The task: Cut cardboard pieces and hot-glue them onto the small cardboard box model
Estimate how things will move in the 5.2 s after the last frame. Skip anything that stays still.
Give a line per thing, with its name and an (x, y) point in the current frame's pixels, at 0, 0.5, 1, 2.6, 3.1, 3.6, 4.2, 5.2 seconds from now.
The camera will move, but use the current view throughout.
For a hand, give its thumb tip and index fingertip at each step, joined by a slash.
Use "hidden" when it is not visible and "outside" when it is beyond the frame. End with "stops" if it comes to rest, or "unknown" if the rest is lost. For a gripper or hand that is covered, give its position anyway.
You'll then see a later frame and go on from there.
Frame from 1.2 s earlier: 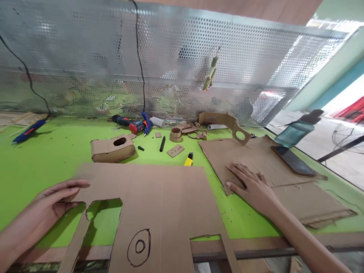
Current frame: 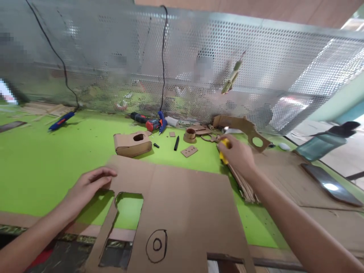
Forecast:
cardboard sheet with cutouts and drawn circles: (171, 212) (171, 201) (170, 192) stops
yellow utility knife: (224, 149) (193, 160) (187, 149) (175, 159) (237, 168) (298, 177) (190, 127) (165, 167)
round cardboard cylinder piece: (190, 135) (190, 135) (190, 135) (190, 135) (190, 135) (190, 135) (191, 133) (178, 182)
left hand: (113, 178)/(114, 174) (127, 167)/(129, 161) (152, 148)/(155, 144) (173, 181)/(179, 179) (170, 174)/(173, 173) (171, 180)/(176, 173) (169, 173)/(174, 160) (177, 186)/(182, 164)
right hand: (221, 145)/(219, 142) (200, 173)/(190, 170) (195, 167)/(187, 165) (174, 178)/(176, 182) unknown

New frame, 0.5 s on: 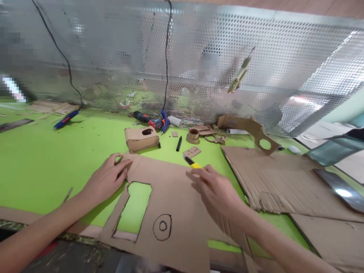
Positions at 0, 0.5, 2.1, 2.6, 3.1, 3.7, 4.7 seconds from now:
cardboard sheet with cutouts and drawn circles: (171, 205) (171, 195) stops
yellow utility knife: (195, 165) (194, 159) (182, 175) (241, 177) (316, 180) (207, 131) (192, 202)
round cardboard cylinder piece: (193, 136) (193, 136) (193, 136) (193, 136) (193, 136) (194, 134) (179, 185)
left hand: (128, 167)/(131, 161) (153, 149)/(157, 144) (174, 184)/(180, 183) (172, 175)/(175, 174) (172, 182)/(177, 175) (170, 175)/(176, 161) (178, 189)/(183, 167)
right hand: (203, 176)/(192, 172) (197, 170)/(189, 167) (175, 181)/(177, 185) unknown

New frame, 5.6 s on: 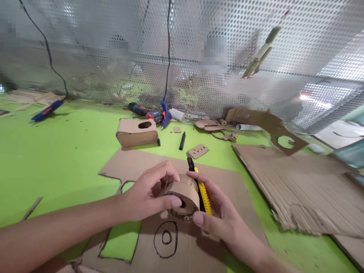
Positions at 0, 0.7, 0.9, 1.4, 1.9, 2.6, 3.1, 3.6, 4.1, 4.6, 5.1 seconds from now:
cardboard box model with round hole: (137, 132) (141, 130) (142, 132) (140, 128) (134, 125) (124, 121) (117, 122) stops
yellow utility knife: (201, 191) (211, 202) (212, 203) (212, 208) (211, 209) (213, 205) (211, 206) (210, 203) (210, 203) (211, 204) (210, 200)
round cardboard cylinder piece: (183, 197) (201, 183) (202, 185) (201, 191) (199, 192) (197, 191) (193, 194) (197, 186) (198, 186) (199, 185) (197, 181)
left hand: (181, 200)/(178, 184) (142, 135)/(134, 122) (140, 134)/(134, 122) (133, 127)/(118, 114) unknown
right hand: (195, 210)/(188, 174) (207, 181)/(202, 169) (208, 183)/(201, 169) (204, 188)/(198, 171) (204, 187)/(198, 173) (201, 184)/(196, 173) (199, 186)/(194, 175) (204, 179)/(198, 172) stops

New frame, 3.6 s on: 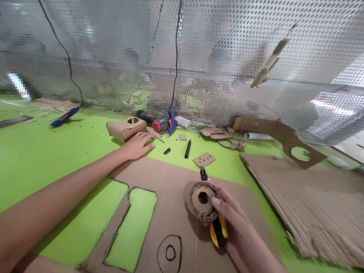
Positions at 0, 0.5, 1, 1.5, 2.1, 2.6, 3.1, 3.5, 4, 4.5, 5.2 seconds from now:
yellow utility knife: (216, 220) (217, 220) (218, 221) (217, 216) (222, 211) (221, 210) (220, 209) (221, 202) (211, 207) (212, 197) (216, 192)
round cardboard cylinder piece: (202, 200) (204, 201) (205, 201) (204, 195) (214, 189) (210, 189) (211, 192) (208, 191) (189, 210) (171, 191) (168, 188)
left hand: (155, 144)/(156, 138) (152, 144)/(153, 141) (151, 138)/(151, 140) (150, 139)/(152, 140) (154, 142)/(159, 134) (156, 147)/(158, 141) (153, 142)/(156, 139) (149, 139)/(151, 136) (187, 201)/(195, 175) (179, 193)/(176, 169) (179, 186)/(178, 172)
right hand: (210, 193)/(204, 184) (210, 193)/(203, 182) (210, 192)/(203, 183) (210, 191)/(205, 182) (217, 185)/(214, 181) (216, 187)/(215, 179) (212, 197)/(214, 179) (207, 195)/(212, 177) (194, 218)/(198, 187) (203, 195)/(204, 178) (215, 188)/(208, 172)

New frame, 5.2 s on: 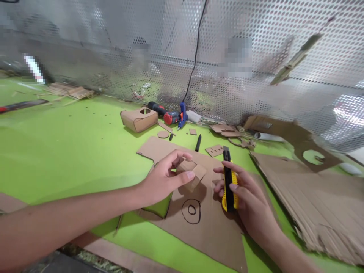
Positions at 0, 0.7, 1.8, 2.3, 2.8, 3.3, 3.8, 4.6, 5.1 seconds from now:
cardboard box model with round hole: (139, 119) (139, 119) (148, 119) (188, 159) (187, 166) (181, 162) (181, 160) (173, 158) (175, 161)
yellow utility knife: (229, 184) (214, 187) (240, 183) (258, 170) (243, 186) (222, 210) (233, 199) (272, 187) (240, 189)
round cardboard cylinder piece: (191, 173) (204, 191) (225, 174) (242, 166) (234, 160) stops
left hand: (195, 174)/(192, 162) (196, 208)/(223, 198) (148, 129)/(131, 109) (186, 178)/(174, 134) (178, 191)/(182, 144) (174, 171)/(172, 141) (174, 165)/(171, 140) (172, 168)/(163, 134) (175, 169)/(165, 130)
right hand: (228, 180)/(222, 165) (201, 203)/(199, 177) (219, 183)/(227, 166) (236, 171)/(248, 160) unknown

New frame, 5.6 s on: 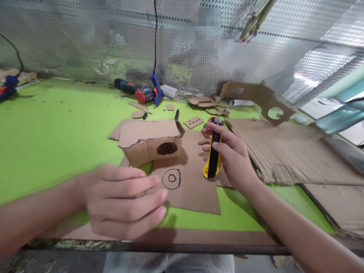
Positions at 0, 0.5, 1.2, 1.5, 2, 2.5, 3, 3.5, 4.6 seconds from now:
yellow utility knife: (214, 152) (219, 151) (235, 137) (229, 160) (249, 151) (249, 140) (248, 129) (220, 173) (198, 164)
round cardboard cylinder piece: (209, 127) (209, 127) (209, 127) (209, 127) (209, 127) (211, 132) (213, 138) (182, 179) (173, 158)
left hand: (152, 196)/(164, 183) (171, 203)/(187, 187) (182, 207)/(183, 177) (179, 183)/(185, 179) (177, 180)/(185, 179) (175, 180)/(189, 173) (171, 174)/(189, 145) (170, 188)/(179, 148) unknown
right hand: (211, 143)/(206, 126) (217, 143)/(214, 122) (225, 132)/(226, 102) (206, 153)/(206, 131) (222, 136)/(232, 135) unknown

